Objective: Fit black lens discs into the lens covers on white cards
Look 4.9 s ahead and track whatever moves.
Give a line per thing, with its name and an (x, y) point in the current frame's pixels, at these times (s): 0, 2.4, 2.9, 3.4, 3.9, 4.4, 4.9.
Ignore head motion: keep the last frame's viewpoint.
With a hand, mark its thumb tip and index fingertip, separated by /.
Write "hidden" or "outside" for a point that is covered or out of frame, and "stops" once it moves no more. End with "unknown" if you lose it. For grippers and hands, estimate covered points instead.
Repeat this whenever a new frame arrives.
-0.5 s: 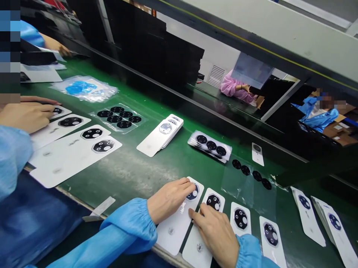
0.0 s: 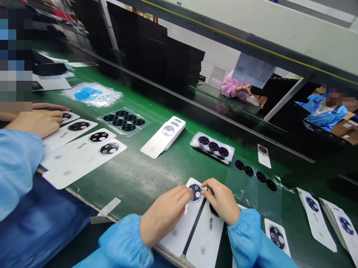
white card with lens cover: (279, 246) (279, 246) (279, 246) (279, 246) (279, 246) outside (271, 253)

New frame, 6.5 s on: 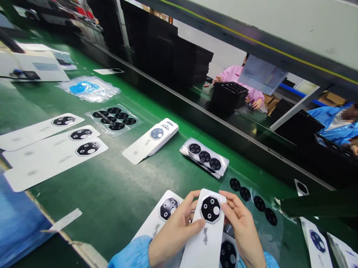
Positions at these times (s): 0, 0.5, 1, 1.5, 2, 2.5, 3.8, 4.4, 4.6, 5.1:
white card with lens cover: (205, 234) (210, 235) (207, 231) (203, 227) (203, 226) (202, 226) (197, 228) (197, 239) (198, 242) (205, 251)
left hand: (211, 219)/(209, 193) (210, 222)/(201, 197) (206, 215)/(196, 193) (203, 213)/(195, 190) (202, 209)/(193, 189) (204, 210)/(195, 190) (202, 209)/(196, 188) (207, 221)/(204, 191) (210, 223)/(207, 194) (217, 233)/(214, 199)
right hand: (222, 202)/(218, 194) (218, 197)/(215, 190) (212, 189)/(209, 185) (210, 187)/(208, 184) (209, 186)/(207, 182) (208, 187)/(206, 183) (211, 188)/(213, 187) (226, 209)/(228, 208) (229, 215)/(232, 213) (237, 224)/(241, 223)

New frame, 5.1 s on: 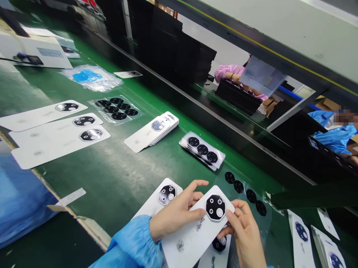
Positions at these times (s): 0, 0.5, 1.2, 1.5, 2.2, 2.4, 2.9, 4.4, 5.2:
white card with lens cover: (198, 227) (198, 227) (200, 227) (211, 231) (220, 245) (217, 244) (215, 245) (215, 246) (217, 248)
black lens disc: (261, 208) (261, 208) (261, 208) (260, 206) (259, 204) (260, 205) (263, 209) (264, 216) (226, 220)
left hand: (210, 213)/(209, 186) (209, 211)/(209, 186) (212, 211)/(209, 186) (220, 215)/(208, 190) (229, 227)/(216, 201) (227, 227)/(215, 200) (225, 226)/(215, 199) (221, 228)/(215, 198) (220, 227)/(220, 203)
right hand: (228, 207)/(232, 208) (227, 206)/(230, 206) (227, 204)/(228, 204) (255, 207)/(252, 201) (260, 202)/(261, 201) (259, 205)/(262, 201) (261, 212)/(262, 199) (264, 225)/(263, 209) (232, 232)/(227, 212)

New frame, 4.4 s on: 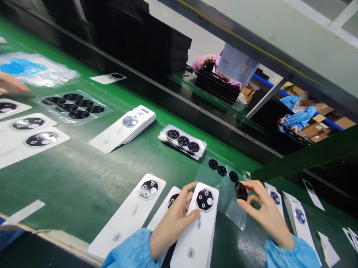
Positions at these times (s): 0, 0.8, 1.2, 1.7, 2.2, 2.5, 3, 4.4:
black lens disc: (241, 191) (207, 200) (207, 200) (206, 200) (206, 201) (205, 202) (203, 202) (203, 199)
left hand: (202, 208)/(197, 184) (201, 207)/(202, 188) (201, 206)/(202, 187) (202, 207)/(202, 188) (202, 204)/(203, 187) (198, 195)/(202, 189) (200, 195)/(201, 193) (197, 195)/(198, 188)
right hand: (241, 198)/(240, 185) (213, 210)/(207, 193) (211, 210)/(206, 193) (211, 209)/(205, 193) (212, 210)/(205, 195) (210, 212)/(204, 199) (206, 209)/(203, 191) (210, 207)/(207, 190)

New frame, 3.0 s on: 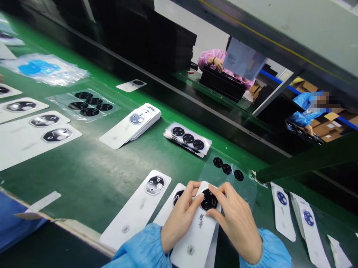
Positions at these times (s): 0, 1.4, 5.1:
white card with lens cover: (199, 224) (198, 221) (217, 257)
black lens disc: (209, 199) (208, 196) (218, 230)
left hand: (206, 192)/(206, 190) (202, 192)/(203, 185) (218, 215)/(211, 206)
right hand: (211, 206)/(208, 188) (215, 205)/(212, 188) (230, 242)/(224, 223)

